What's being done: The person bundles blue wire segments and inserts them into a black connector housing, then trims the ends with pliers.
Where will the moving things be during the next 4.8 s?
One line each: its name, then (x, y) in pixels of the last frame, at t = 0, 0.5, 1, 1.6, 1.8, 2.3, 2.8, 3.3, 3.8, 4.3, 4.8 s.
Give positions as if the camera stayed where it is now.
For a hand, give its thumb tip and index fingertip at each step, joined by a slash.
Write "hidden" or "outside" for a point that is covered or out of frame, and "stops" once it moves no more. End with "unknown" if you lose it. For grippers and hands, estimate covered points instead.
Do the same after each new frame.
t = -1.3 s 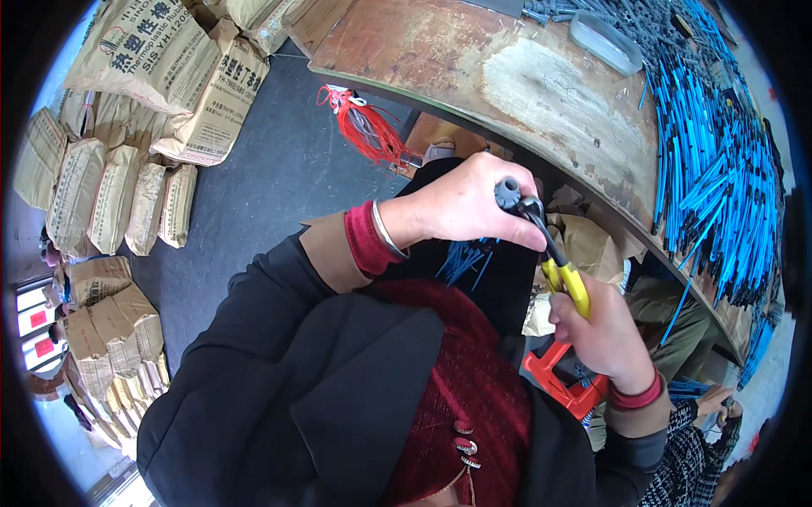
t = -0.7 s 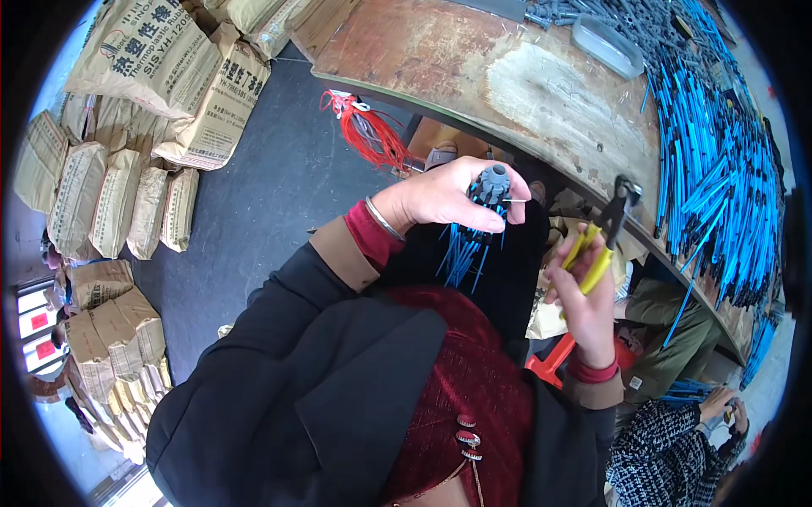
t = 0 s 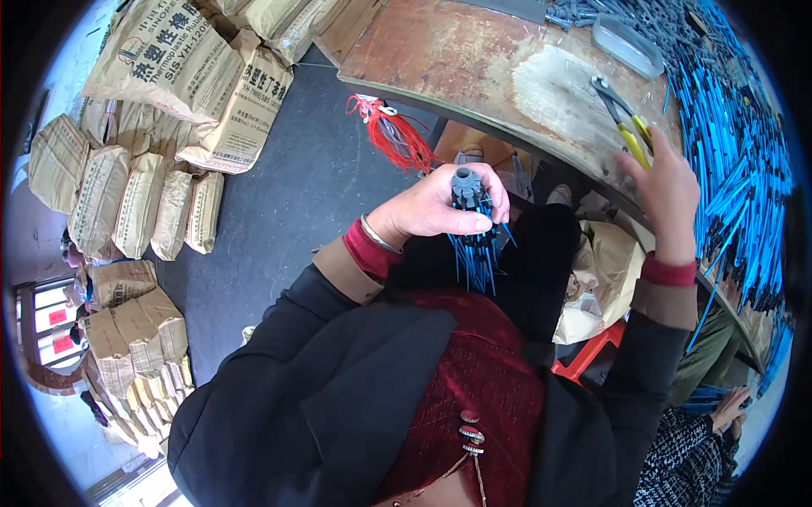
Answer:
bundle of blue rods with gray hub: (473, 222) (462, 225) (470, 232) (475, 230) (474, 224) (476, 221) (475, 221) (482, 224) (485, 231) (501, 245) (504, 249)
yellow-handled pliers: (628, 124) (630, 125) (630, 125) (630, 125) (630, 125) (627, 121) (662, 182) (571, 223) (561, 245) (571, 272) (563, 293)
left hand: (491, 232)/(495, 207) (479, 231)/(503, 168) (489, 239)/(518, 171) (500, 224)/(515, 177) (497, 216)/(506, 183) (500, 208)/(495, 196) (503, 225)/(509, 193) (511, 236)/(514, 199) (518, 244)/(527, 201) (531, 271)/(539, 234) (519, 291)/(540, 252)
right hand: (628, 160)/(651, 129) (483, 206)/(486, 196) (494, 207)/(500, 202) (499, 211)/(498, 204) (495, 211)/(493, 198) (635, 146)/(646, 120) (646, 189)/(642, 148) (596, 227)/(576, 204) (586, 276)/(578, 227) (568, 334)/(573, 261) (560, 358)/(554, 296)

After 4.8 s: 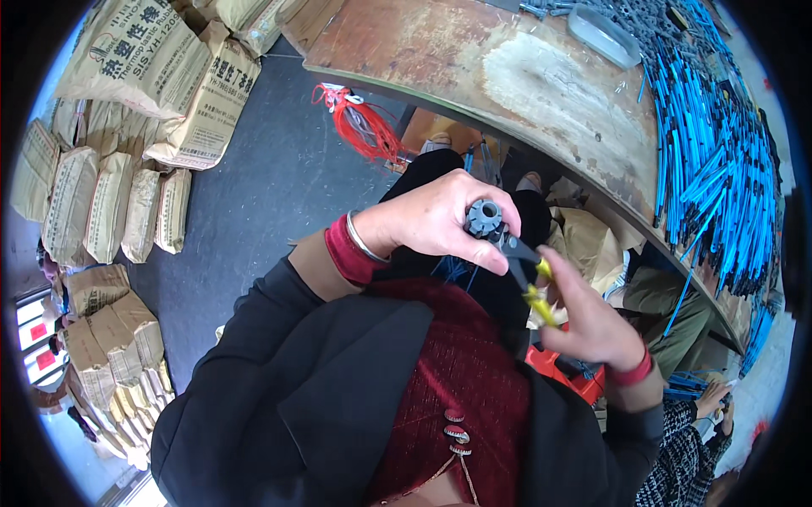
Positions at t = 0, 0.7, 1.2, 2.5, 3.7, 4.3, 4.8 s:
bundle of blue rods with gray hub: (473, 236) (476, 237) (472, 233) (505, 220) (438, 193) (549, 244) (494, 218)
yellow-handled pliers: (535, 278) (545, 272) (538, 265) (598, 123) stops
left hand: (490, 278)/(511, 237) (505, 268)/(512, 233) (505, 260)/(508, 228) (536, 247)/(532, 189) (303, 94)/(362, 74) (474, 213)/(462, 204) (483, 247)/(494, 199)
right hand: (537, 344)/(526, 281) (553, 325)/(557, 243) (535, 295)/(534, 263) (598, 173)/(616, 146) (560, 243)/(619, 207) (543, 252)/(585, 212) (477, 242)/(504, 179)

